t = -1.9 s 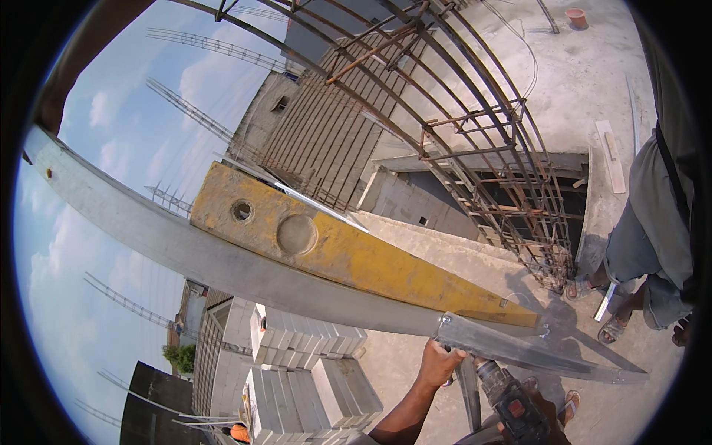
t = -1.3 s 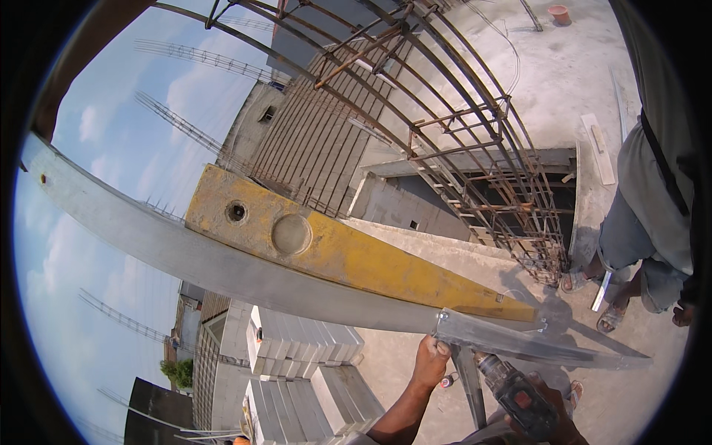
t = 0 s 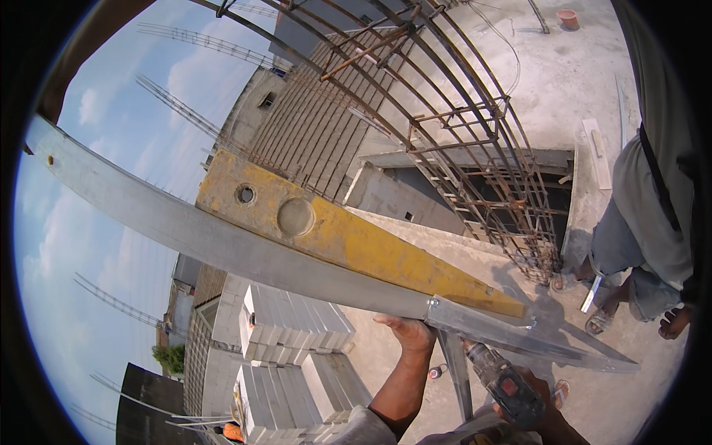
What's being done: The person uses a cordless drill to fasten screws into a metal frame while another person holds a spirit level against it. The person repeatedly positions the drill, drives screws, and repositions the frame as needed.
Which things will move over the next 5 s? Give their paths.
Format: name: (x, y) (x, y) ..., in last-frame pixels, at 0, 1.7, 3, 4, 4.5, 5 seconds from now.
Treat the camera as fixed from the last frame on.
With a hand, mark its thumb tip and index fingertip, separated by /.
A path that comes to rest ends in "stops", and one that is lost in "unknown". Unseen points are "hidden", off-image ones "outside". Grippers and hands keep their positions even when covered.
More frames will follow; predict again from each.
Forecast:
cordless drill: (506, 385) outside (433, 387) (436, 381) (415, 393) (408, 394)
left hand: (371, 319)/(389, 270) (400, 396)/(415, 388) (458, 252)/(482, 267) (470, 277)/(484, 278) (432, 306)/(431, 310) (417, 307)/(412, 308)
right hand: (493, 409)/(503, 376) outside (403, 384)/(425, 381) (408, 381)/(437, 374) (383, 378)/(438, 397) (382, 378)/(425, 395)

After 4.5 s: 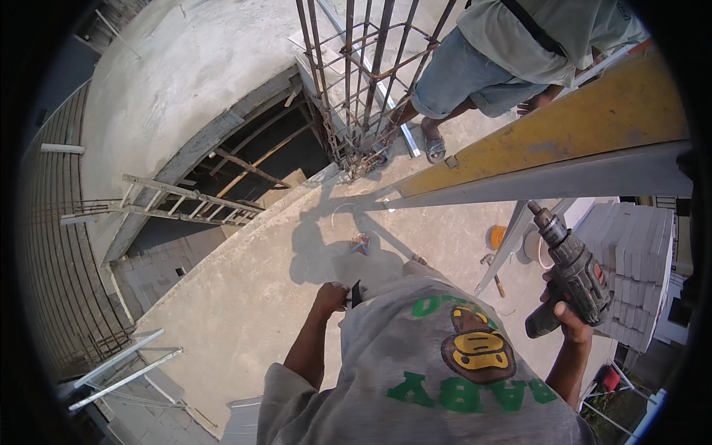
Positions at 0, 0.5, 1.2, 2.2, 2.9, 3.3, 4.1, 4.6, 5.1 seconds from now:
cordless drill: (575, 273) (572, 282) (557, 276) (555, 280) (558, 272) (570, 269) (554, 275) stops
yellow spirit level: (545, 136) (545, 136) (545, 136) (570, 89) (595, 76) hidden hidden (654, 87) (636, 83)
left hand: (345, 288)/(346, 292) (351, 301)/(349, 308) (422, 223)/(417, 209) (513, 172)/(516, 144) (535, 153)/(526, 131) (615, 119)/(593, 102) unknown
right hand: (556, 311)/(569, 257) (550, 315)/(563, 272) (540, 304)/(545, 268) (536, 301)/(544, 268) (540, 292)/(549, 255) (542, 286)/(552, 250) (537, 291)/(547, 257) (533, 302)/(542, 269) (534, 302)/(541, 270)

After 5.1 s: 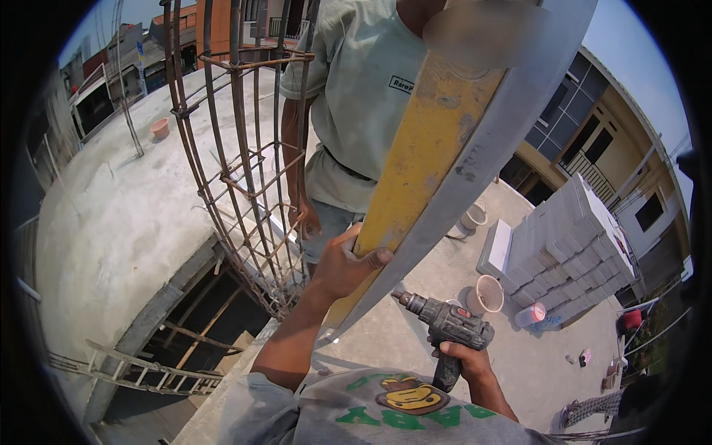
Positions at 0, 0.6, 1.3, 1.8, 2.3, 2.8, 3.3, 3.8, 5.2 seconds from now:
cordless drill: (453, 324) (456, 325) (453, 315) (450, 308) (451, 309) (445, 313) (445, 322) (446, 347) (440, 352)
yellow spirit level: (409, 172) (180, 309) outside outside hidden (64, 305) (383, 14) (340, 74) (414, 96)
left hand: (390, 260)/(382, 240) (214, 344)/(257, 344) outside outside unknown
right hand: (444, 347)/(441, 324) (446, 347)/(443, 325) (445, 340)/(440, 314) (447, 333)/(439, 310) (445, 333)/(440, 310) (438, 336)/(435, 311) (435, 342)/(435, 319) (432, 365)/(439, 341) (421, 364)/(432, 353)

